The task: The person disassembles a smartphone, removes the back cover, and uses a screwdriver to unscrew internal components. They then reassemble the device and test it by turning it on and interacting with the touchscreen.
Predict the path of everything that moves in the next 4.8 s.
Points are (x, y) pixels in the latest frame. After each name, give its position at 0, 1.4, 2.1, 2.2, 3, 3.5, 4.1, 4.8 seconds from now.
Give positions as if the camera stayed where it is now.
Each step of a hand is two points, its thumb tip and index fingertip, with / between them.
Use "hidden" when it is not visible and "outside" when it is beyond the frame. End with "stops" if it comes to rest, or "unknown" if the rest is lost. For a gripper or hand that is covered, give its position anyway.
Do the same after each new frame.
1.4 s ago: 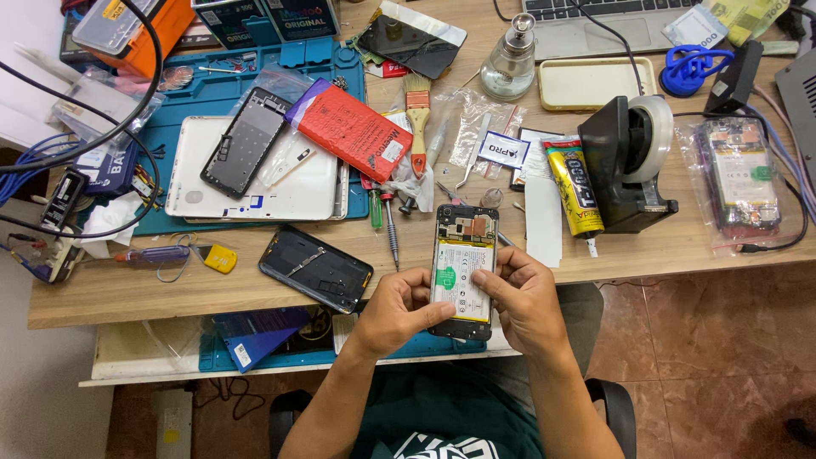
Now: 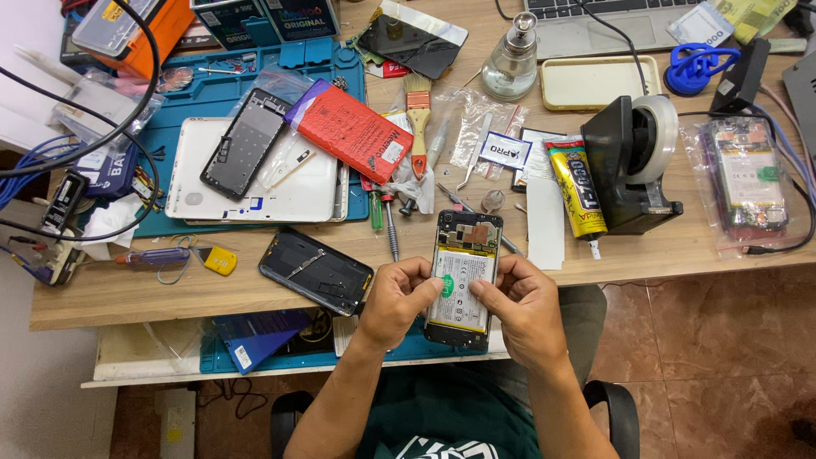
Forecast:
smartphone with exposed battery: (463, 280) (461, 285) (446, 264) (440, 262) (463, 326) (466, 323) (444, 311) (445, 309)
left hand: (449, 282)/(444, 291) (461, 295)/(457, 288) (451, 278)/(440, 261) (445, 284)/(435, 261) (465, 313)/(472, 319) (465, 310)/(473, 313) (441, 297)/(446, 307) (442, 295)/(445, 306)
right hand: (469, 288)/(479, 280) (496, 279)/(475, 271) (474, 283)/(467, 276) (481, 284)/(472, 272) (481, 313)/(480, 312) (488, 303)/(480, 289) (662, 198)/(655, 209) (665, 229)/(664, 235)

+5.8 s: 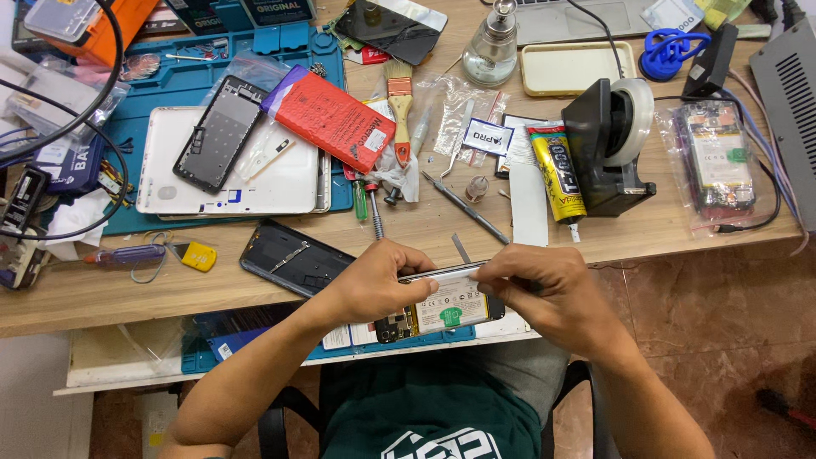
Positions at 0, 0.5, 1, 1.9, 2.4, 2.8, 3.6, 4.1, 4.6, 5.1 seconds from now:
right hand: (484, 283)/(471, 285) (463, 293)/(457, 277) (461, 295)/(455, 279) (456, 284)/(460, 259) (463, 283)/(459, 251) (467, 278)/(465, 238) (478, 277)/(473, 274) (457, 288)/(471, 276) (469, 283)/(463, 267) (477, 287)/(464, 281)

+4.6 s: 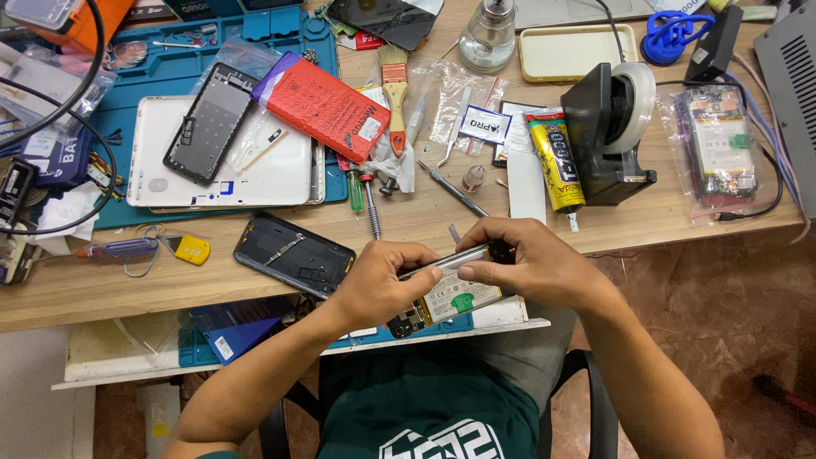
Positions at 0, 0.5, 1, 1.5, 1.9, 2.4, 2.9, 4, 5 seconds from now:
smartphone with exposed battery: (449, 288) (449, 295) (452, 293) (444, 238) (449, 264) (466, 306) (468, 299) (458, 293) (462, 295)
strip of clear tape: hidden hidden hidden hidden hidden hidden hidden (643, 165) (531, 232)
left hand: (436, 279)/(451, 280) (439, 282)/(453, 284) (435, 281)/(448, 281) (422, 254)/(427, 245) (434, 289)/(431, 255) (458, 273)/(457, 270) (453, 277)/(454, 267) (441, 273)/(438, 269) (444, 272)/(441, 268)
right hand: (465, 275)/(459, 258) (473, 279)/(460, 273) (486, 254)/(456, 234) (481, 254)/(467, 227) (471, 269)/(462, 243) (474, 294)/(454, 281) (475, 286)/(468, 272) (654, 175)/(647, 181) (633, 225)/(642, 223)

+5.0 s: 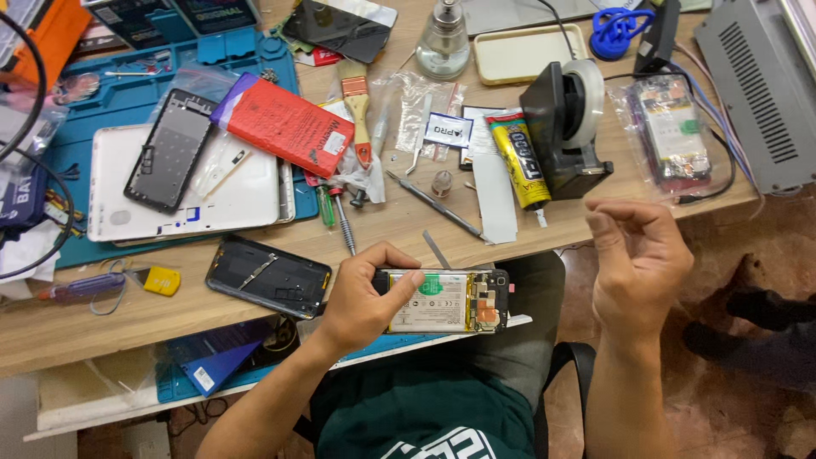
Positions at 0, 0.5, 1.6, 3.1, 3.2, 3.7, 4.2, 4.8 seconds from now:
smartphone with exposed battery: (440, 301) (438, 300) (427, 299) (439, 300) (430, 281) (432, 238) (418, 274) (431, 285)
strip of clear tape: (500, 233) (440, 277) hidden hidden hidden hidden hidden hidden
left hand: (420, 279)/(418, 276) (413, 286)/(419, 272) (419, 292)/(429, 281) (408, 291)/(416, 279) (395, 274)/(402, 263) (409, 275)/(398, 242) (405, 273)/(414, 268) (425, 287)/(429, 280)
right hand: (595, 217)/(604, 215) (465, 293)/(450, 244) (438, 291)/(433, 275) (454, 296)/(430, 270) (501, 279)/(468, 201) (451, 271)/(442, 246) (442, 291)/(431, 285) (460, 265)/(458, 229)

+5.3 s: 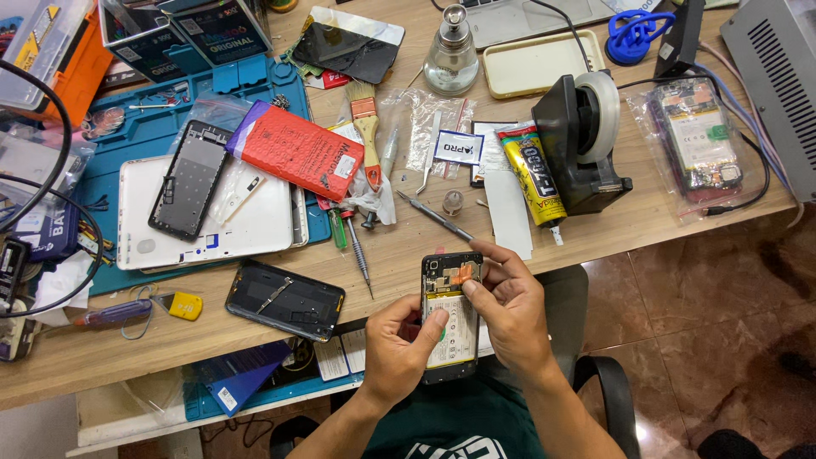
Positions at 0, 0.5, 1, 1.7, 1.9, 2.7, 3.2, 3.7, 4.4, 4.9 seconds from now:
smartphone with exposed battery: (450, 317) (446, 293) (427, 301) (397, 315) (392, 323) (393, 306) (312, 324) (292, 346) (366, 333) (389, 313)
left hand: (446, 320)/(450, 310) (412, 355)/(446, 284) (371, 305)/(409, 275) (380, 319)/(393, 281) (406, 338)/(403, 294) (346, 310)/(383, 282) (252, 348)/(295, 297) (224, 375)/(265, 316) (300, 343)/(355, 296) (328, 314)/(378, 277)
right hand: (467, 289)/(472, 250) (497, 315)/(445, 279) (493, 303)/(428, 289) (454, 337)/(420, 294) (440, 337)/(411, 303) (402, 401)/(391, 326) (499, 305)/(502, 288) (391, 311)/(387, 302) (430, 368)/(413, 298) (413, 400)/(430, 335)

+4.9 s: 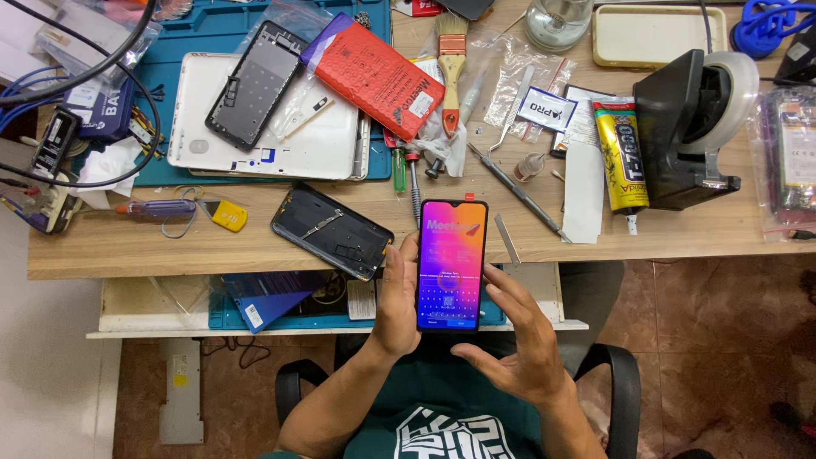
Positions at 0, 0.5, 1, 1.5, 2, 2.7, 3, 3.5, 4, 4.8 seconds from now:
smartphone with exposed battery: (451, 265) (451, 244) (454, 247) (454, 250) (457, 253) (455, 247) (452, 246) (460, 256) stops
left hand: (391, 252)/(443, 227) (392, 237)/(440, 207) (396, 237)/(442, 209) (393, 240)/(442, 214) (399, 242)/(448, 218) (397, 241)/(445, 216) (395, 240)/(444, 214) (406, 250)/(455, 223) stops
right hand: (455, 357)/(492, 296) (438, 368)/(449, 318) (456, 350)/(485, 303) (457, 342)/(490, 295) (460, 342)/(494, 298) (451, 347)/(474, 305) (444, 349)/(457, 308) (434, 359)/(445, 291) (447, 353)/(466, 285) (455, 347)/(489, 292)

